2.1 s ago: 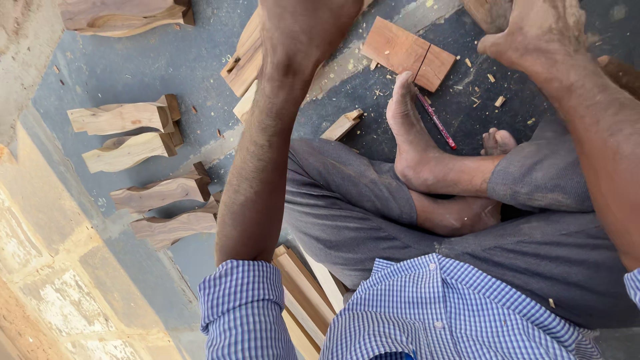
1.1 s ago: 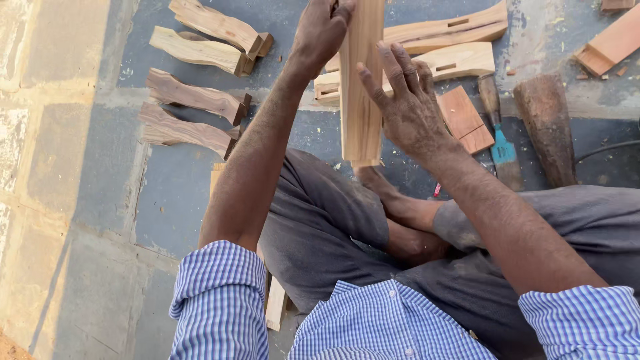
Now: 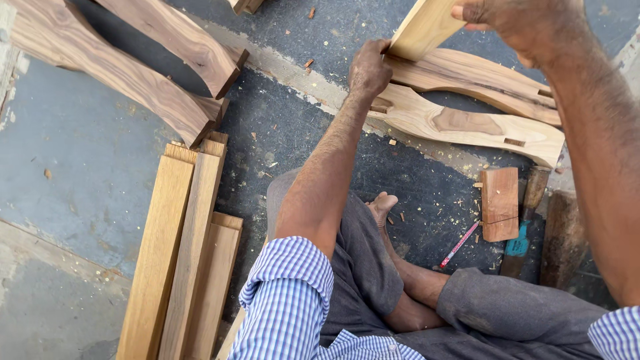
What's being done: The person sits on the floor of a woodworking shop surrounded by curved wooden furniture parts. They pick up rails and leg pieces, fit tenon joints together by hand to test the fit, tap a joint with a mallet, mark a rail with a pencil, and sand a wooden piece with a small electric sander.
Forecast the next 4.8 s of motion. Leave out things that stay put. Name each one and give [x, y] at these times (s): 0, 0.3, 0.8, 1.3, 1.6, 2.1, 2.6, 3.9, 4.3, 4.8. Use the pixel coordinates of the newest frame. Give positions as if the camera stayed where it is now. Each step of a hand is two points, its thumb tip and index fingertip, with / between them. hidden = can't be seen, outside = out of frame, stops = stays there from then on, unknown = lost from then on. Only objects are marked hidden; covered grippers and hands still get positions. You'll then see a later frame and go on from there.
wide light wooden rail with a dark knot: [448, 11] outside outside outside outside [448, 1] outside [429, 53] [418, 63] [382, 115]
left hand: [385, 61]/[393, 31] [387, 54]/[397, 36] [387, 47]/[387, 16] [393, 35]/[390, 22] [383, 35]/[378, 25] outside outside [423, 79]/[417, 29] [431, 80]/[424, 22] [383, 80]/[361, 66]

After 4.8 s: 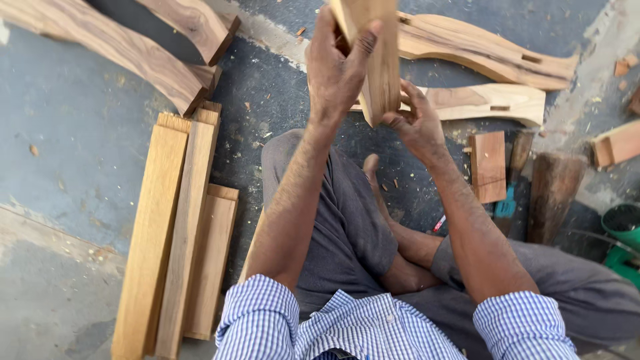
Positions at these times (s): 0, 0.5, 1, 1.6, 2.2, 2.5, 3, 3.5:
chisel with teal collar and wooden handle: [510, 195] [510, 195] [499, 175] [507, 159] [521, 199] [525, 168] [531, 194] [526, 197]
dark wooden club mallet: [553, 192] [553, 192] [553, 192] [553, 192] [540, 241] [544, 298] [546, 302] [579, 286]
wide light wooden rail with a dark knot: [375, 50] [379, 174] [428, 192] [308, 168] stops
left hand: [374, 31]/[352, 21] [392, 164]/[398, 138] [420, 165]/[405, 151] [542, 138]/[520, 136] [516, 207]/[523, 193] [519, 172]/[502, 160] [520, 211]/[531, 192] [513, 204]/[528, 187]
right hand: [385, 116]/[402, 76] [424, 181]/[425, 156] [488, 185]/[502, 183] [497, 184]/[523, 171] [545, 238]/[551, 232] [546, 273]/[552, 261] [535, 292]/[543, 279] [530, 272]/[586, 250]

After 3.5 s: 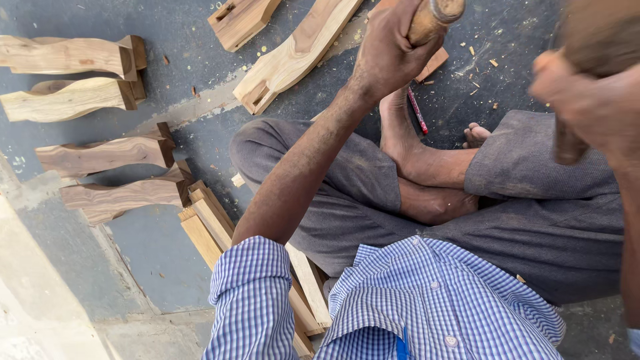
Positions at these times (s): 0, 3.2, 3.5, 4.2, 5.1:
chisel with teal collar and wooden handle: [428, 23] [267, 13] [402, 27] outside outside
dark wooden club mallet: [595, 55] [507, 73] outside outside outside
wide light wooden rail with a dark knot: [238, 180] [238, 180] [238, 180] [276, 149] [103, 125]
left hand: [446, 33]/outside outside outside [129, 315]/[124, 303] [114, 87]/[91, 41]
right hand: [523, 88]/[565, 4] [481, 61]/[516, 40] [448, 48]/[463, 6] [339, 110]/[325, 74] [263, 89]/[250, 62]

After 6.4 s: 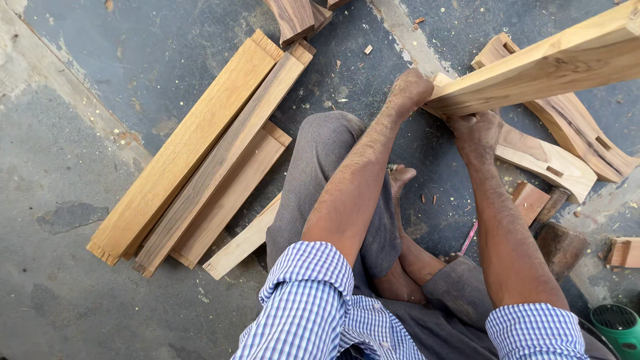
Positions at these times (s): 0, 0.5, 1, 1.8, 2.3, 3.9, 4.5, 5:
wide light wooden rail with a dark knot: [535, 62] [534, 65] [536, 66] [527, 83] [524, 91] [554, 53] [539, 46] [580, 24]
left hand: [430, 82]/[424, 81] [421, 76]/[426, 78] [404, 61]/[402, 57] [377, 74]/[382, 58] [373, 74]/[378, 65] unknown
right hand: [445, 106]/[455, 93] [440, 108]/[450, 97] [436, 107]/[451, 97] [472, 125]/[502, 83] [470, 125]/[508, 77] [512, 77]/[519, 61] [501, 69]/[511, 55] [502, 74]/[509, 67]

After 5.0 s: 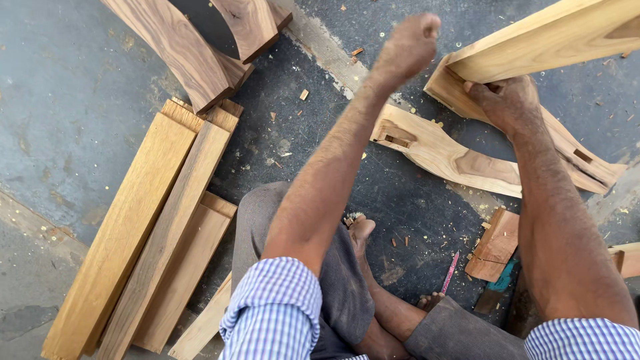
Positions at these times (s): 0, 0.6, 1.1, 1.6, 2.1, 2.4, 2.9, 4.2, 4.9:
wide light wooden rail with a dark knot: [545, 40] [519, 62] [479, 81] stops
pale curved leg with mortises and a brown patch: [480, 168] [480, 168] [474, 176] [471, 178] [485, 178] stops
narrow orange-brown wooden rail: hidden hidden hidden hidden hidden hidden hidden [229, 243] outside
left hand: [437, 29]/[450, 17] [399, 71]/[412, 54] [370, 142]/[389, 95] [375, 137]/[399, 88] [250, 124]/[244, 89] [127, 246]/[108, 229] [213, 273]/[192, 260] [243, 270]/[217, 253] outside/[116, 345]
right hand: [466, 86]/[475, 76] [466, 110]/[479, 90] [464, 198]/[488, 163] [460, 204]/[489, 173] [400, 248]/[403, 229] [409, 229]/[413, 213] [418, 220]/[423, 205] [423, 246]/[427, 231] outside/[387, 317]

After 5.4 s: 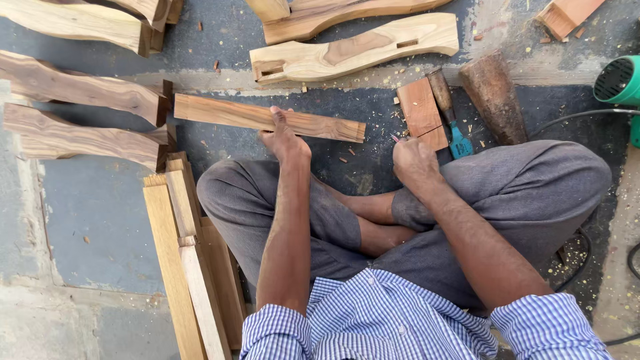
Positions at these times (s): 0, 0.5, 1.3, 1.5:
pink pencil: [397, 140] [432, 106] [468, 32] [435, 65]
narrow orange-brown wooden rail: [270, 118] [286, 128] [293, 124] [292, 125]
left hand: [270, 103]/[264, 110] [315, 129]/[287, 109] [361, 124]/[356, 97] [358, 126]/[355, 96]
right hand: [396, 151]/[400, 150] [434, 91]/[438, 76] [449, 46]/[445, 42] [437, 47]/[435, 51]

